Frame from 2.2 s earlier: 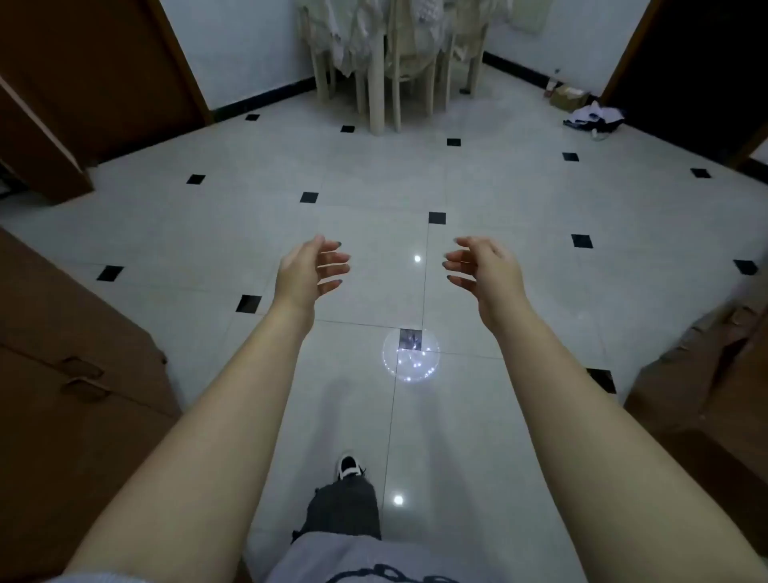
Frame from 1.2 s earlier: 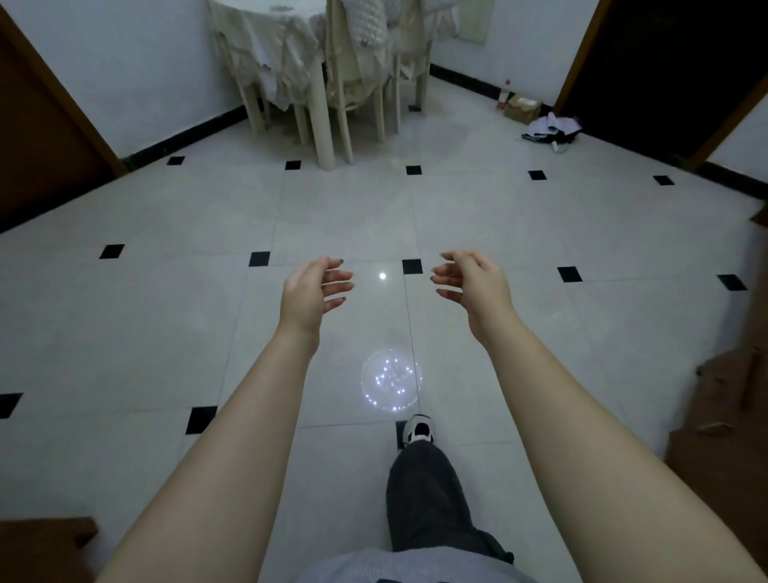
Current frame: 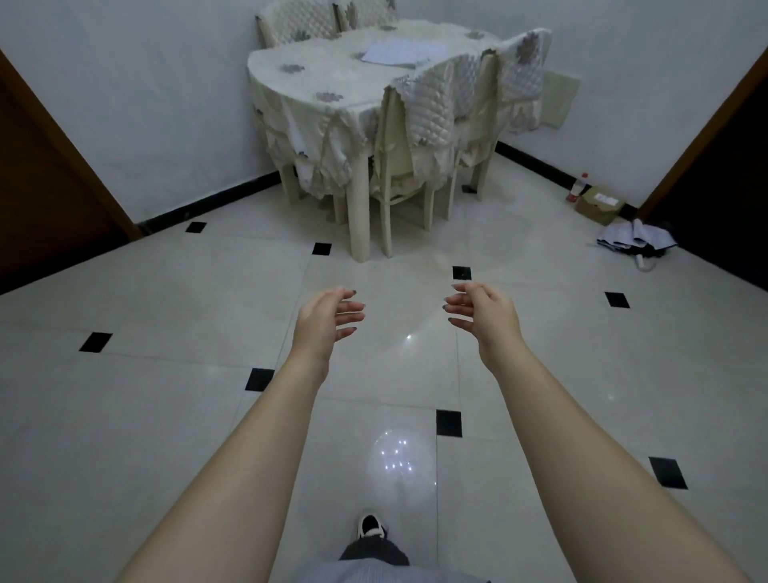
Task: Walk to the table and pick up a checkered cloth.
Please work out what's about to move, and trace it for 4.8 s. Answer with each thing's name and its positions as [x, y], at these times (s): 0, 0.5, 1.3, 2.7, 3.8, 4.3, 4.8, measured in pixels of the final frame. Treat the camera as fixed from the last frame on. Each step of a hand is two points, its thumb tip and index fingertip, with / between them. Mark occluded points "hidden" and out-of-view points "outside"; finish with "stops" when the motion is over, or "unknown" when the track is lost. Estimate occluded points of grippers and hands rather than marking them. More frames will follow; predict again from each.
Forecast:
left hand: [341, 293]/[356, 296] [326, 198]/[336, 203] [293, 108]/[303, 111] [262, 34]/[268, 39] [270, 17]/[273, 19] [296, 17]/[299, 20] [328, 30]/[334, 24]
right hand: [465, 291]/[453, 291] [424, 202]/[415, 202] [366, 110]/[360, 113] [305, 40]/[301, 40] [297, 27]/[295, 27] [314, 27]/[313, 27] [336, 35]/[343, 35]

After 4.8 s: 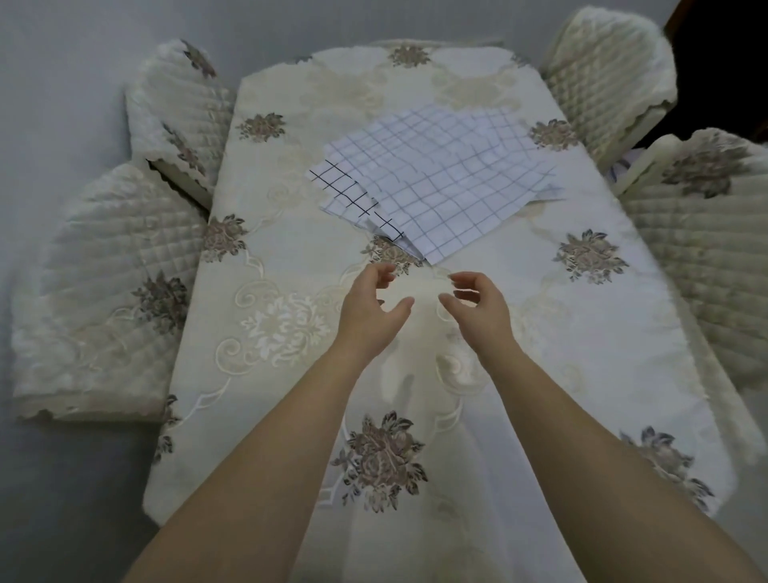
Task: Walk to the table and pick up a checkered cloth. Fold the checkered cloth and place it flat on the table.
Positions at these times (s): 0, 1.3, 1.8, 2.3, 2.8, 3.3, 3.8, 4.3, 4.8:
white checkered cloth: [438, 180] [432, 174] [417, 203] [388, 245] [361, 268] [353, 274] [366, 272] [361, 267] [396, 279]
left hand: [410, 297]/[396, 267] [426, 245]/[427, 246] [395, 268]/[397, 272] [336, 320]/[338, 322] [267, 358]/[268, 362] [266, 357]/[268, 360] [303, 331]/[299, 334] [348, 321]/[349, 328] [348, 330]/[347, 333]
right hand: [443, 293]/[451, 278] [437, 243]/[435, 239] [422, 272]/[423, 272] [432, 324]/[431, 324] [455, 338]/[452, 338] [405, 337]/[422, 300] [305, 332]/[309, 332] [352, 313]/[353, 312] [478, 289]/[478, 289]

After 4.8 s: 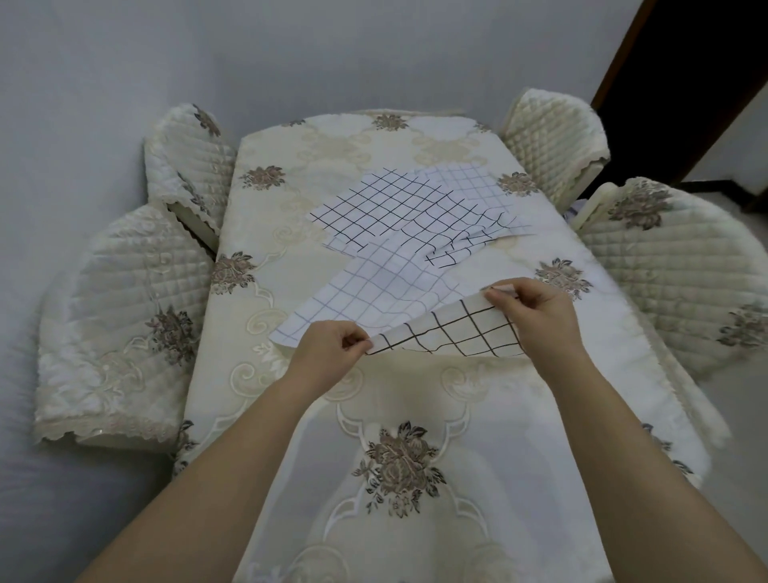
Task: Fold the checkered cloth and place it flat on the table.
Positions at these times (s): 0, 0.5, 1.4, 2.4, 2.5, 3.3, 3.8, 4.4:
white checkered cloth: [402, 301] [450, 317] [475, 339] [469, 364] [467, 369] [454, 382] [478, 348] [478, 321]
left hand: [369, 342]/[368, 345] [356, 370]/[363, 369] [332, 365]/[343, 353] [443, 343]/[444, 347] [459, 350]/[462, 354] [452, 350]/[481, 353] [424, 383]/[432, 438] [403, 328]/[408, 329]
right hand: [486, 293]/[487, 292] [585, 300]/[586, 302] [645, 388]/[616, 407] [504, 372]/[507, 371] [487, 363]/[489, 359] [493, 353]/[488, 353] [546, 329]/[542, 329] [567, 323]/[559, 323]

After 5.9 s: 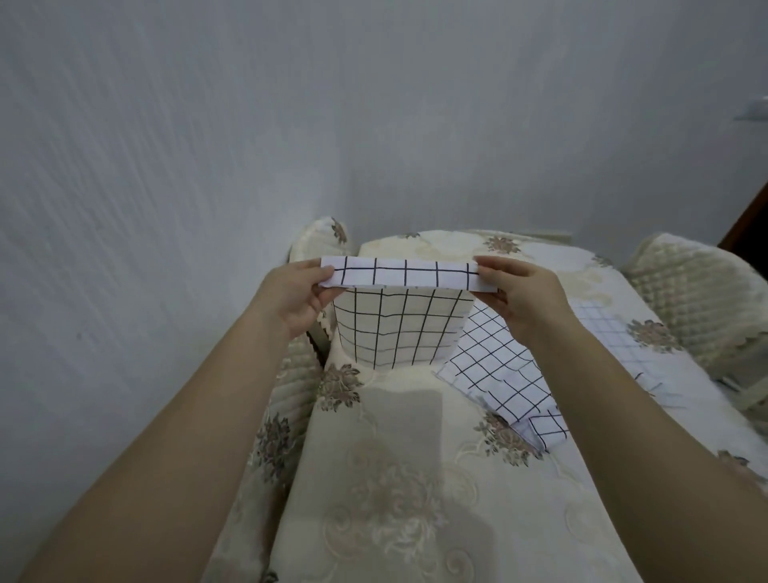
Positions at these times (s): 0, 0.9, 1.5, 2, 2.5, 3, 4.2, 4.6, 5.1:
white checkered cloth: [402, 310] [383, 434] [388, 459] [391, 454] stops
left hand: [333, 273]/[339, 267] [312, 496]/[316, 490] [313, 551]/[318, 547] [318, 543]/[324, 533] [302, 528]/[309, 531] [375, 548]/[373, 510] [382, 392]/[380, 368] [374, 393]/[352, 371] [376, 449]/[369, 423]
right hand: [479, 274]/[476, 262] [448, 504]/[440, 494] [456, 559]/[448, 549] [458, 556]/[450, 545] [469, 534]/[470, 525] [393, 558]/[391, 523] [386, 388]/[391, 372] [408, 396]/[429, 371] [386, 455]/[393, 435]

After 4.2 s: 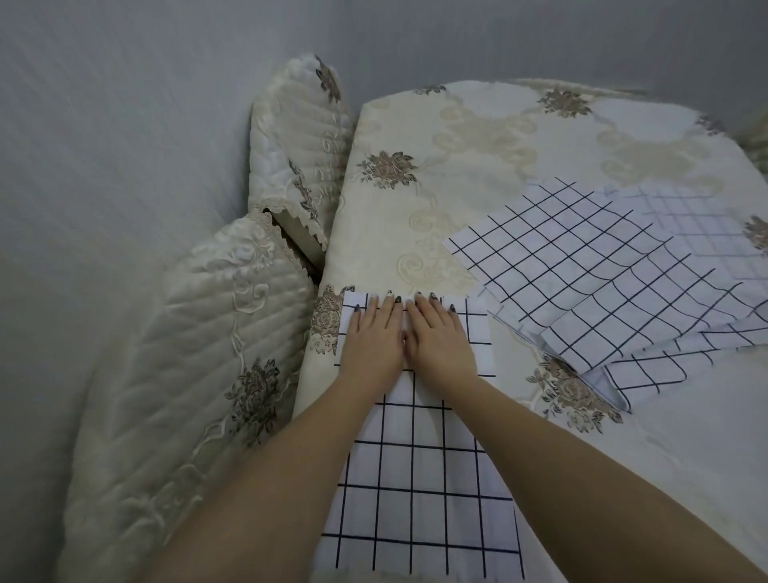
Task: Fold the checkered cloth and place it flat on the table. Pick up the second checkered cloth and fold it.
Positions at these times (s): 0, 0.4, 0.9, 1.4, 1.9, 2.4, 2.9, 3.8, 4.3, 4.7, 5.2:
left hand: [399, 327]/[395, 293] [389, 330]/[357, 297] [395, 419]/[383, 375] [392, 465]/[355, 415] [380, 458]/[345, 411] outside outside outside unknown
right hand: [407, 324]/[411, 297] [437, 333]/[465, 297] [408, 423]/[417, 388] [424, 458]/[457, 401] [450, 448]/[473, 406] outside outside unknown

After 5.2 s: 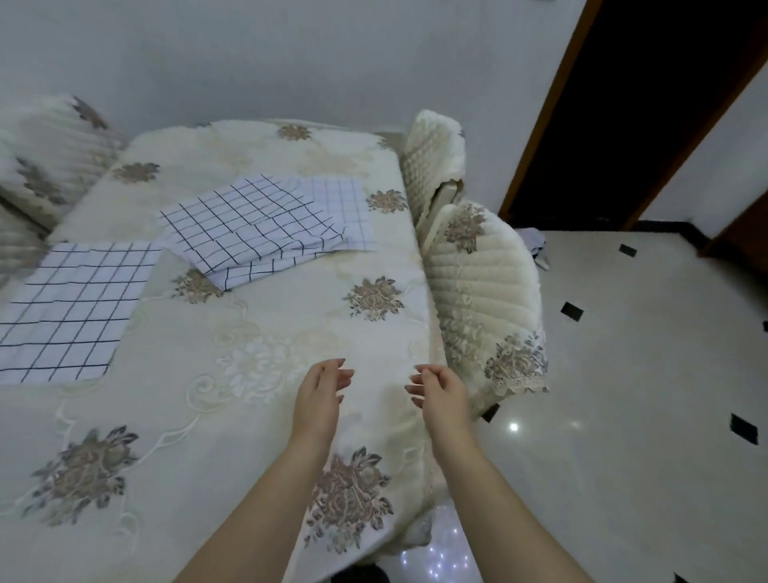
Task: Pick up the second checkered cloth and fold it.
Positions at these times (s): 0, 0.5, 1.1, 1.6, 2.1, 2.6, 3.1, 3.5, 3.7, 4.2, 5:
white checkered cloth: [248, 225] [248, 225] [248, 225] [248, 225] [269, 160] [286, 160] [324, 194] [341, 202] [335, 190] [296, 175] [221, 99]
left hand: [333, 363]/[346, 362] [275, 308]/[289, 304] [298, 259]/[285, 248] [333, 241]/[324, 229] [325, 226]/[327, 231] [341, 224]/[354, 200] [326, 217]/[315, 213] [273, 203]/[254, 202] [245, 198]/[220, 205] [164, 199]/[157, 207] outside
right hand: [428, 374]/[414, 370] [373, 295]/[362, 293] [355, 245]/[350, 234] [347, 236]/[346, 236] [332, 210]/[341, 231] [346, 230]/[348, 235] [355, 204]/[358, 206] [354, 156]/[352, 158] [351, 131]/[355, 129] [350, 93]/[347, 94] [328, 41]/[327, 39]

